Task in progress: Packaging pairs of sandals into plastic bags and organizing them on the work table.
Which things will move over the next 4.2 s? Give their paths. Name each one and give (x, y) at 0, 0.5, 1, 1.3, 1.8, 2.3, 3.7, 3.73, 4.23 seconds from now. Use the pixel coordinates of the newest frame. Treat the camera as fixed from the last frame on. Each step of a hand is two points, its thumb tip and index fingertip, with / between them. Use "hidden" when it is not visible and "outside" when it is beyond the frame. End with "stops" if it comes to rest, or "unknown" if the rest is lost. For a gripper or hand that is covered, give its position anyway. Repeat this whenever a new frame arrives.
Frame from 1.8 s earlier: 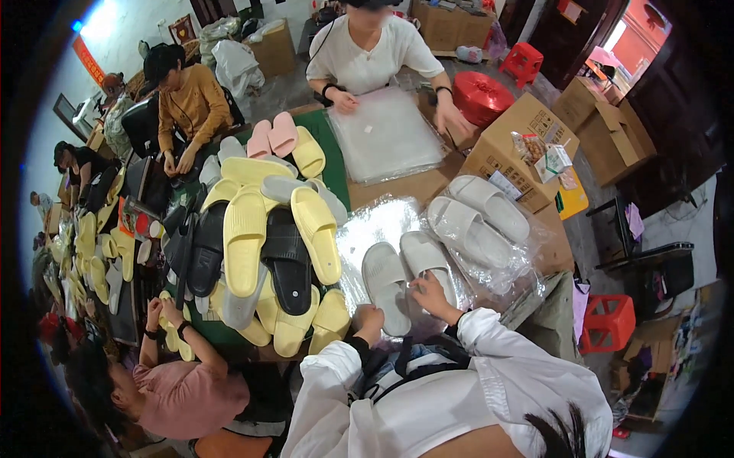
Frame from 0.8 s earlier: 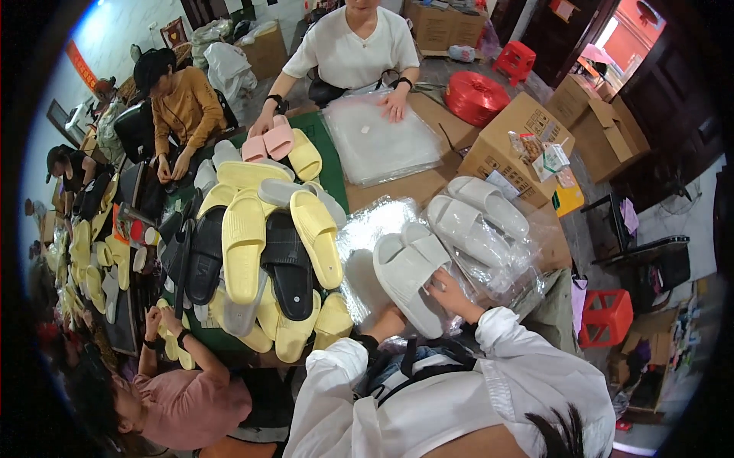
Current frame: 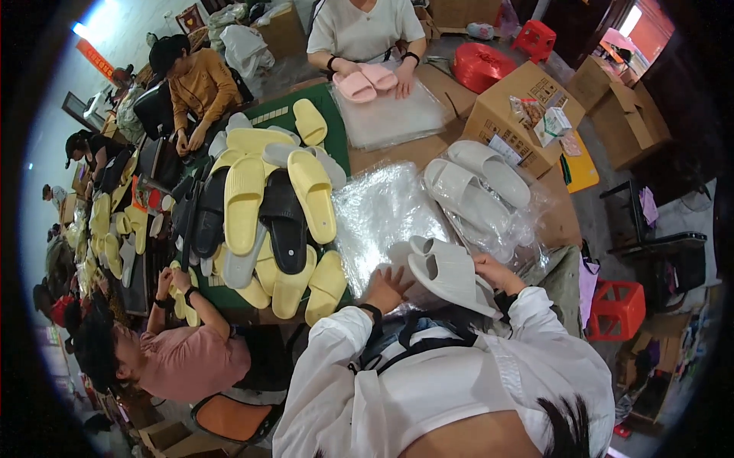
pair of grey sandals: (451, 275) (461, 288) (459, 296) (453, 274) (448, 263) (397, 236) (398, 234) (399, 235) (437, 241)
clear plastic bag: (384, 227) (386, 231) (392, 229) (389, 225) (388, 224) (388, 227) (396, 227) (397, 228) (432, 240)
left hand: (404, 297)/(408, 275) (404, 290)/(409, 272) (406, 269)/(405, 257) (408, 262)/(405, 249) (414, 265)/(414, 242) (421, 276)/(427, 253) (382, 258)/(397, 224) (381, 255)/(395, 219) (397, 249)/(408, 209)
right hand: (468, 270)/(460, 269) (478, 280)/(468, 282) (469, 287)/(460, 287) (465, 274)/(459, 272) (440, 290)/(442, 283) (408, 273)/(407, 253) (411, 238)/(410, 219) (413, 241)/(412, 222) (478, 252)/(495, 237)

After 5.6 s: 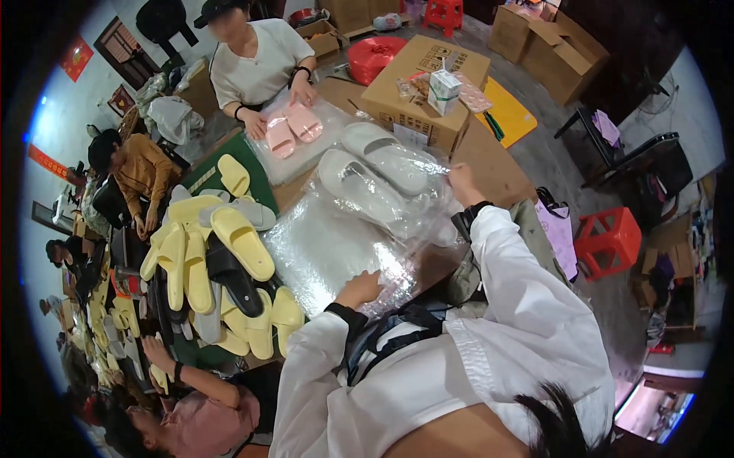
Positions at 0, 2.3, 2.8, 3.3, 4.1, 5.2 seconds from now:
pair of grey sandals: (374, 174) (404, 177) (385, 172) (369, 178) (552, 276) (512, 315)
clear plastic bag: (381, 183) (406, 176) (387, 173) (369, 178) (548, 286) (511, 323)
stack of bagged grey sandals: (396, 212) hidden hidden hidden (515, 336) (490, 342)
left hand: (384, 288)/(381, 271) (375, 297)/(373, 287) (369, 293)/(368, 287) (355, 302)/(358, 293) (445, 329)/(461, 312) (434, 319)/(437, 315)
right hand: (450, 171)/(447, 169) (449, 202)/(447, 203) (451, 210)/(451, 188) (426, 209)/(424, 183) (589, 348)/(587, 338) (523, 364)/(525, 352)

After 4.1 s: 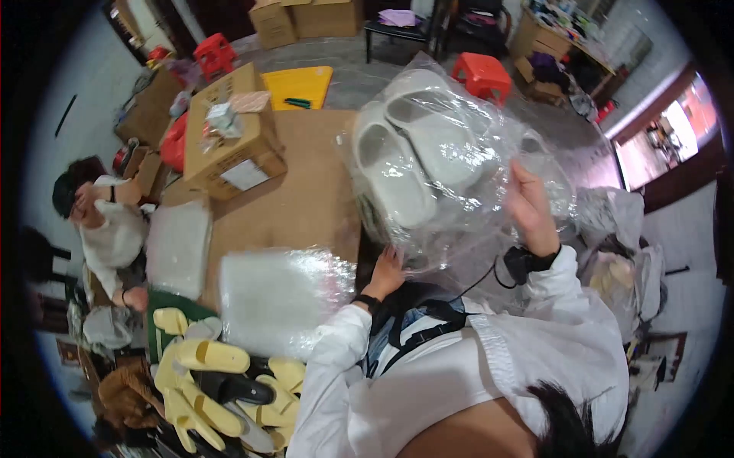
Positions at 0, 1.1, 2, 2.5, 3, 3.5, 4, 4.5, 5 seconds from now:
pair of grey sandals: (419, 149) (436, 207) (419, 224) hidden hidden hidden hidden hidden hidden
clear plastic bag: (424, 158) (443, 213) (421, 226) hidden hidden hidden hidden hidden hidden
stack of bagged grey sandals: (442, 218) (447, 240) (427, 233) hidden hidden hidden hidden hidden hidden
pair of yellow sandals: (213, 356) (213, 356) (213, 356) (213, 356) (213, 356) (213, 356) (201, 367) (220, 343) (285, 282)
left hand: (407, 269)/(403, 246) (396, 271)/(395, 266) (425, 268)/(436, 263) (423, 270)/(429, 265) (352, 281)/(352, 272) (204, 385)/(187, 395) (230, 430)/(216, 431) (227, 417)/(210, 428) (283, 311)/(299, 301)
right hand: (513, 161)/(501, 157) (488, 229)/(481, 220) (423, 199)/(420, 195) (430, 260)/(438, 257) (381, 209)/(378, 206) (255, 334)/(250, 319) (216, 360)/(216, 359) (237, 314)/(233, 320) (284, 257)/(282, 267)

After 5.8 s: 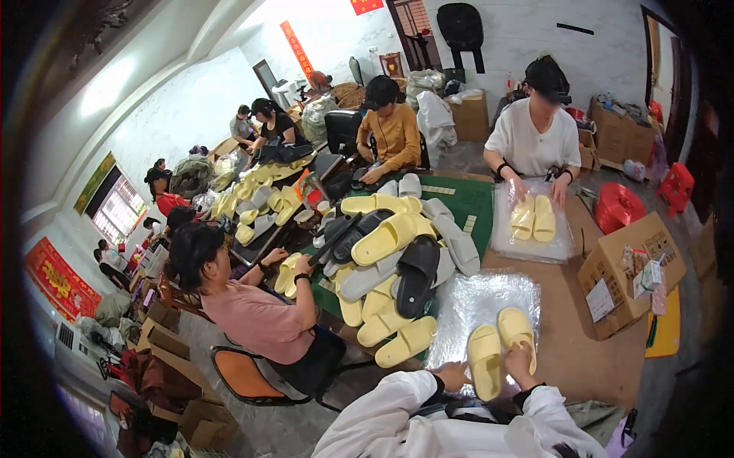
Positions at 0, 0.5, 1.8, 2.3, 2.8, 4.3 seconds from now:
pair of yellow sandals: (501, 349) (497, 348) (508, 397) (504, 405) (497, 409) (564, 305)
left hand: (459, 384)/(475, 382) (454, 386)/(472, 384) (470, 383)/(479, 364) (475, 381)/(482, 375) (470, 379)/(475, 372) (477, 367)/(474, 366)
right hand: (508, 353)/(508, 351) (488, 359)/(493, 349) (514, 403)/(512, 395) (508, 409)/(504, 403) (499, 411)/(496, 409) (563, 317)/(571, 301)

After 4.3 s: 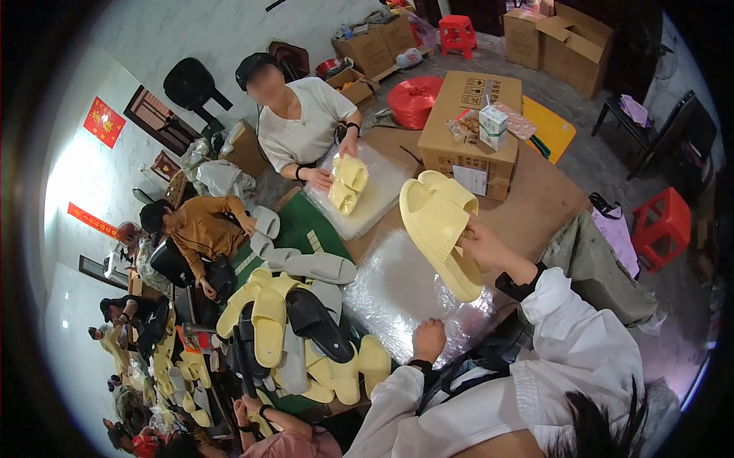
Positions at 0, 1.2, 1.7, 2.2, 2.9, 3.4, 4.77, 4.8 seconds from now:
pair of yellow sandals: (443, 229) (520, 311) (450, 221) (520, 301) (489, 303) (491, 290) (448, 275) (446, 278)
left hand: (442, 325)/(439, 326) (459, 319)/(457, 310) (455, 328)/(450, 319) (443, 315)/(443, 317) (443, 305)/(442, 299) (452, 315)/(445, 294) (454, 323)/(464, 302) (454, 323)/(464, 301)
right hand: (451, 239)/(445, 220) (526, 307)/(519, 311) (456, 215)/(452, 205) (534, 298)/(523, 297) (495, 311)/(485, 305) (488, 306)/(490, 300) (451, 301)/(455, 288) (450, 298)/(454, 284)

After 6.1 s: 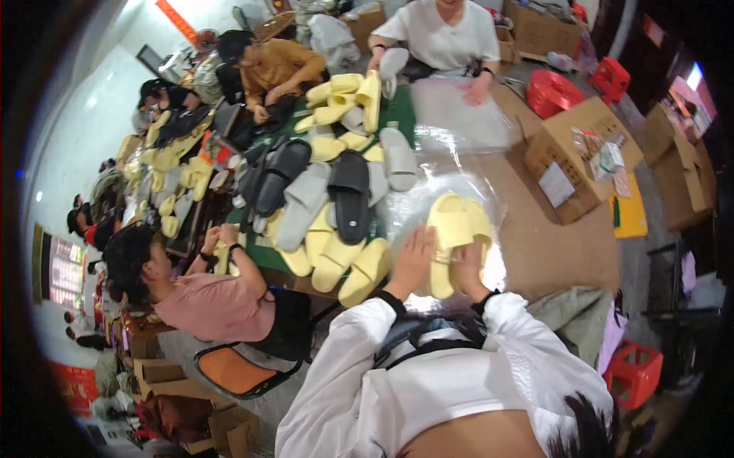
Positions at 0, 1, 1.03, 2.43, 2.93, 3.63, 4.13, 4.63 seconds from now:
pair of yellow sandals: (458, 235) (490, 231) (491, 230) (530, 227) stops
clear plastic bag: (447, 229) (488, 230) (490, 230) (528, 233) stops
black sandal: (350, 196) (350, 196) (350, 196) (350, 196) (353, 199) (300, 92) (363, 93) (378, 122)
left hand: (425, 251)/(430, 229) (469, 261)/(479, 238) (471, 262)/(481, 239) (324, 279)/(315, 273) (311, 264)/(299, 268) (313, 269)/(291, 279) (309, 278)/(303, 273) (317, 272)/(318, 267)
right hand: (458, 254)/(458, 246) (488, 246)/(490, 237) (488, 245)/(490, 237) (535, 287)/(535, 288) (371, 209)/(381, 205) (335, 101)/(345, 93) (375, 99)/(378, 95) (388, 138)/(394, 135)

